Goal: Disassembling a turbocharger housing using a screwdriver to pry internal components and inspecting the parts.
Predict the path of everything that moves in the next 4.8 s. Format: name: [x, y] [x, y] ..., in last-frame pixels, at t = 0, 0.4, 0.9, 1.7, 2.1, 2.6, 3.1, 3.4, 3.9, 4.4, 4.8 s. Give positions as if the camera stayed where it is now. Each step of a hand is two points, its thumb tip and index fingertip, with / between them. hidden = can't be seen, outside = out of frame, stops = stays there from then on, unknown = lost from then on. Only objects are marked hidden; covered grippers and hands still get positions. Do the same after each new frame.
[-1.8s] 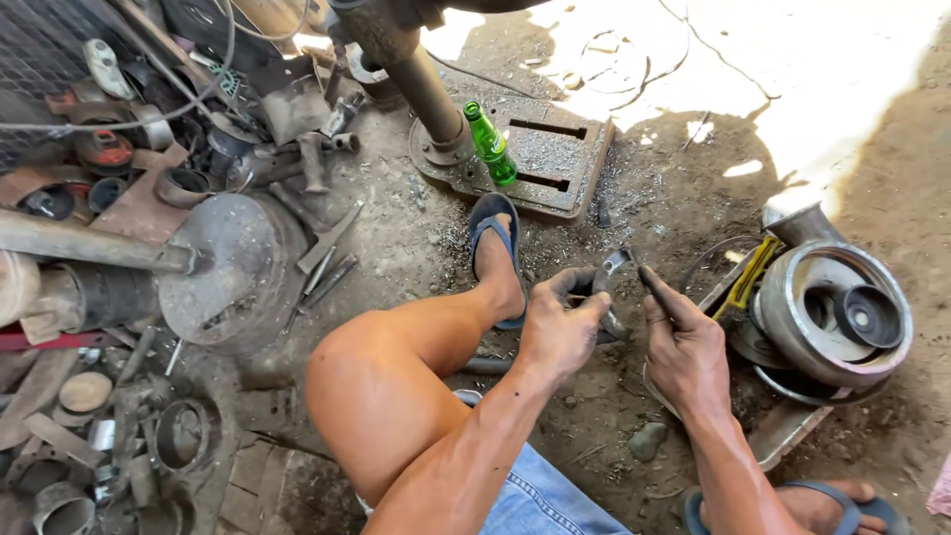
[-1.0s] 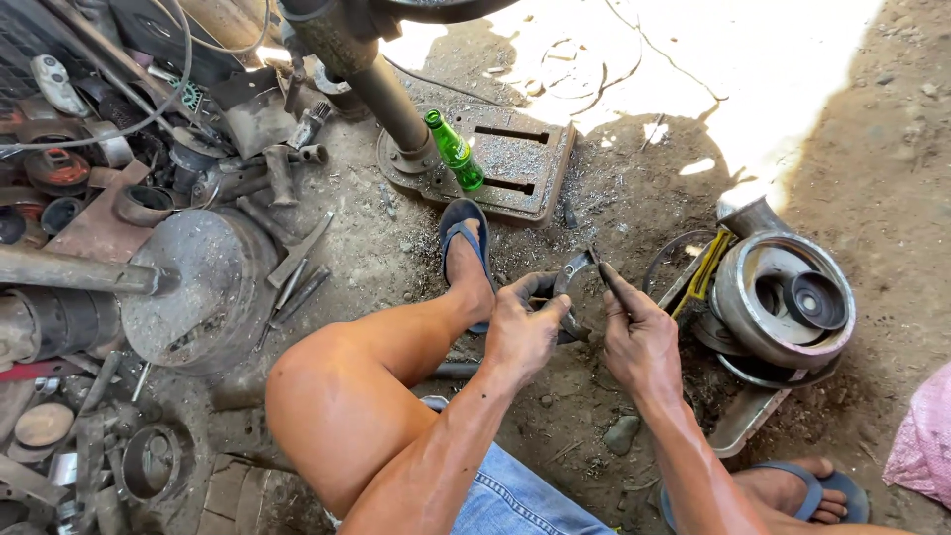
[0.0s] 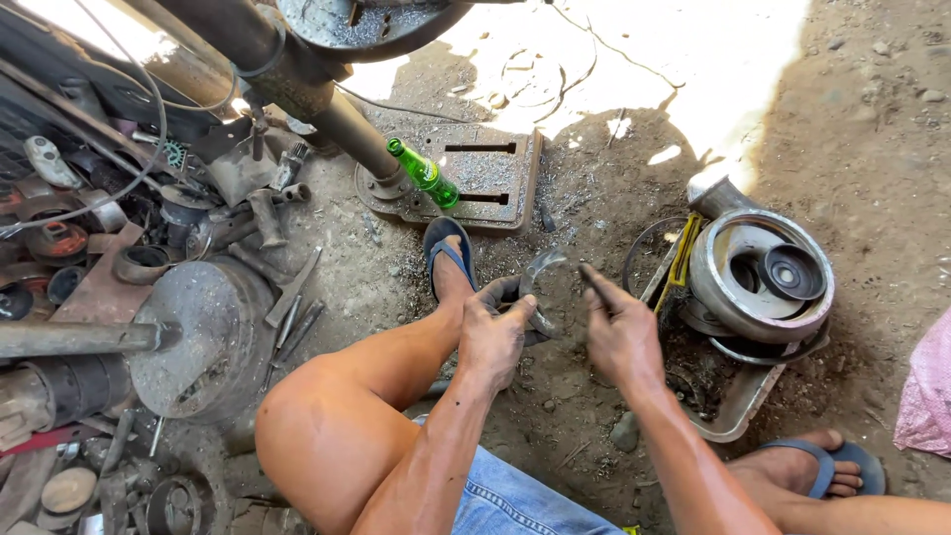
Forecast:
curved half-ring metal piece: [529, 278] [526, 269] [531, 275] [535, 273] [535, 273] [534, 271] [537, 275] [537, 258] [540, 266] [543, 263] [544, 259]
long thin flat metal blade: [585, 273] [567, 284] [549, 294] [565, 280] [570, 279] [551, 291] [597, 275] [613, 275] [584, 279] [595, 276] [612, 271]
left hand: [539, 296]/[536, 281] [533, 294]/[526, 273] [542, 292]/[535, 274] [541, 295]/[530, 277] [544, 297]/[536, 279] [536, 295]/[529, 279] [543, 297]/[536, 284] [533, 285]/[534, 275] [523, 276]/[533, 274] stops
right hand: [594, 300]/[582, 273] [576, 299]/[567, 274] [557, 304]/[544, 289] [573, 297]/[564, 282] [578, 300]/[566, 285] [561, 309]/[548, 293] [600, 296]/[590, 278] [618, 291]/[605, 272] [591, 293]/[578, 278] [602, 293]/[582, 279] [622, 289]/[602, 275]

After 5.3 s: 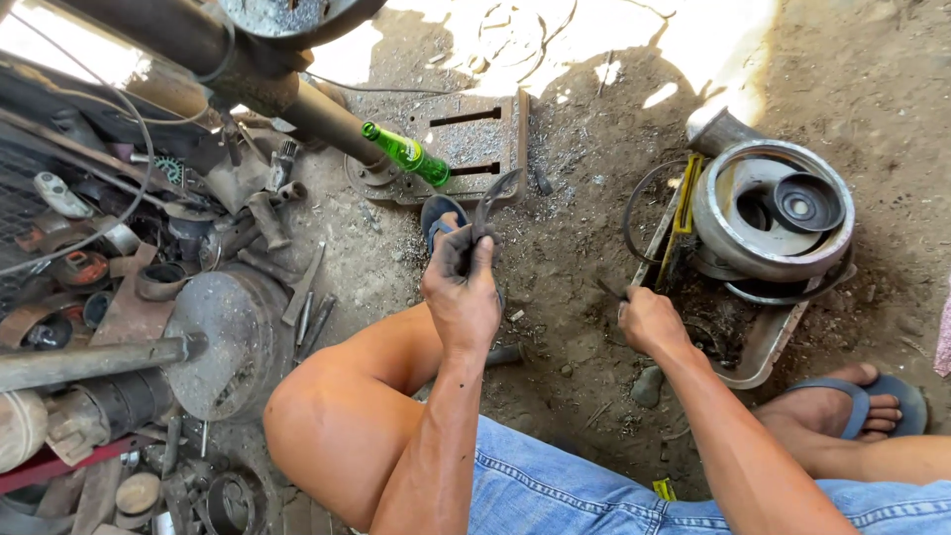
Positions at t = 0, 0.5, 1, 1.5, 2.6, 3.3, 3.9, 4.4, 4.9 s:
curved half-ring metal piece: [484, 204] [491, 207] [524, 245] [570, 246] [515, 252] [503, 254] [513, 255] [522, 251] [539, 249]
long thin flat metal blade: [618, 296] [760, 361] [641, 289] [617, 297] [648, 326] [654, 327] [642, 328] [635, 333] [676, 334]
left hand: [486, 238]/[485, 232] [492, 238]/[490, 229] [523, 249]/[527, 250] [536, 258]/[536, 243] [493, 242]/[498, 250] [479, 238]/[487, 243] [489, 238]/[498, 243] [510, 236]/[512, 246] [538, 257]/[541, 246]
right hand: [621, 311]/[624, 301] [666, 313]/[673, 316] [601, 242]/[607, 264] [594, 238]/[596, 253] [575, 265]/[573, 249] [575, 277]/[569, 261] [556, 280]/[557, 262] [561, 280]/[561, 263] [588, 262]/[591, 250]

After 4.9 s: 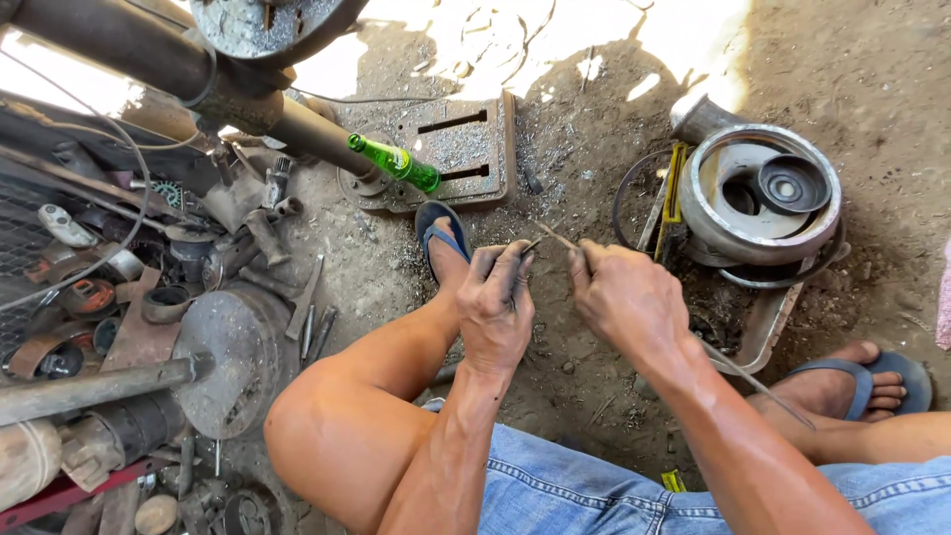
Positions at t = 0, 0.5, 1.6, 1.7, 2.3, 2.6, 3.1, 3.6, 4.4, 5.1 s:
curved half-ring metal piece: [526, 248] [523, 249] [505, 253] [508, 255] [488, 276] [488, 283] [499, 278] [497, 276] [510, 219] [534, 243]
long thin flat metal blade: [669, 324] [639, 322] [641, 319] [649, 309] [611, 321] [588, 320] [592, 324] [595, 322] [595, 303] [653, 304]
left hand: [525, 257]/[528, 245] [517, 247]/[518, 240] [482, 240]/[491, 242] [483, 240]/[491, 243] [478, 257]/[493, 261] [482, 270]/[493, 272] [484, 269]/[494, 271] [474, 260]/[489, 261] [516, 240]/[528, 240] [532, 253]/[546, 251]
right hand: [576, 258]/[580, 246] [556, 268]/[555, 262] [558, 270]/[553, 260] [569, 255]/[568, 246] [542, 275]/[544, 256] [528, 288]/[526, 272] [520, 292]/[522, 281] [524, 289]/[525, 276] [551, 258]/[554, 289] [572, 246]/[572, 238]

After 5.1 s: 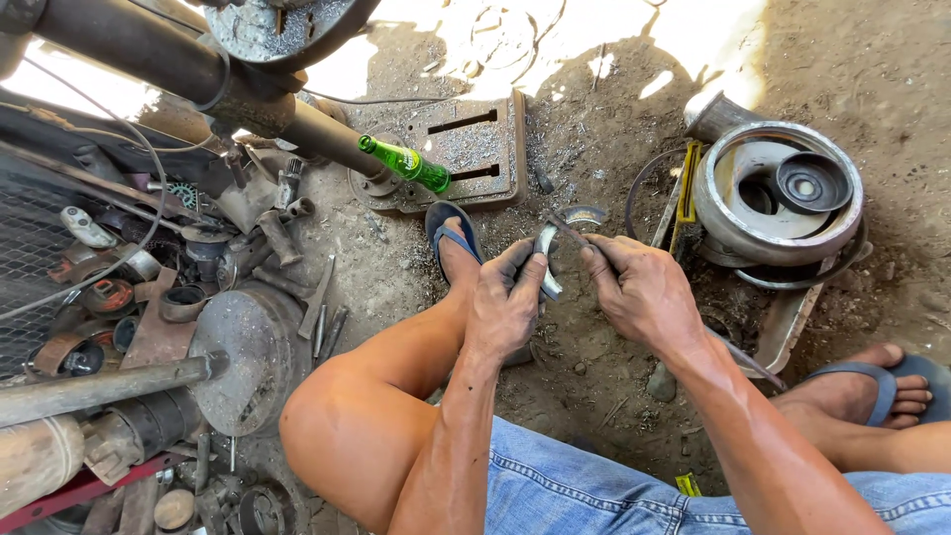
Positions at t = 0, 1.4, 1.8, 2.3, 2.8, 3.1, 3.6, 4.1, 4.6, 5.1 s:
curved half-ring metal piece: [544, 244] [550, 236] [551, 238] [544, 235] [535, 231] [527, 235] [540, 242] [543, 245] [541, 266] [544, 261]
long thin flat metal blade: [666, 305] [580, 258] [581, 255] [588, 252] [628, 231] [560, 255] [552, 260] [655, 292] [608, 298] [631, 311]
left hand: [542, 254]/[556, 252] [547, 253]/[560, 253] [547, 257]/[557, 252] [542, 259]/[552, 255] [538, 254]/[553, 253] [520, 247]/[521, 247] [530, 253]/[536, 251] [535, 255]/[542, 255] [539, 272]/[547, 277] [540, 271]/[546, 276]
right hand: [582, 246]/[582, 238] [583, 248]/[577, 252] [592, 243]/[580, 249] [593, 245]/[583, 251] [628, 225]/[615, 229] [568, 263]/[560, 261] [562, 266]/[550, 263] [586, 249]/[589, 242] [566, 276]/[567, 269] [580, 269]/[579, 265]

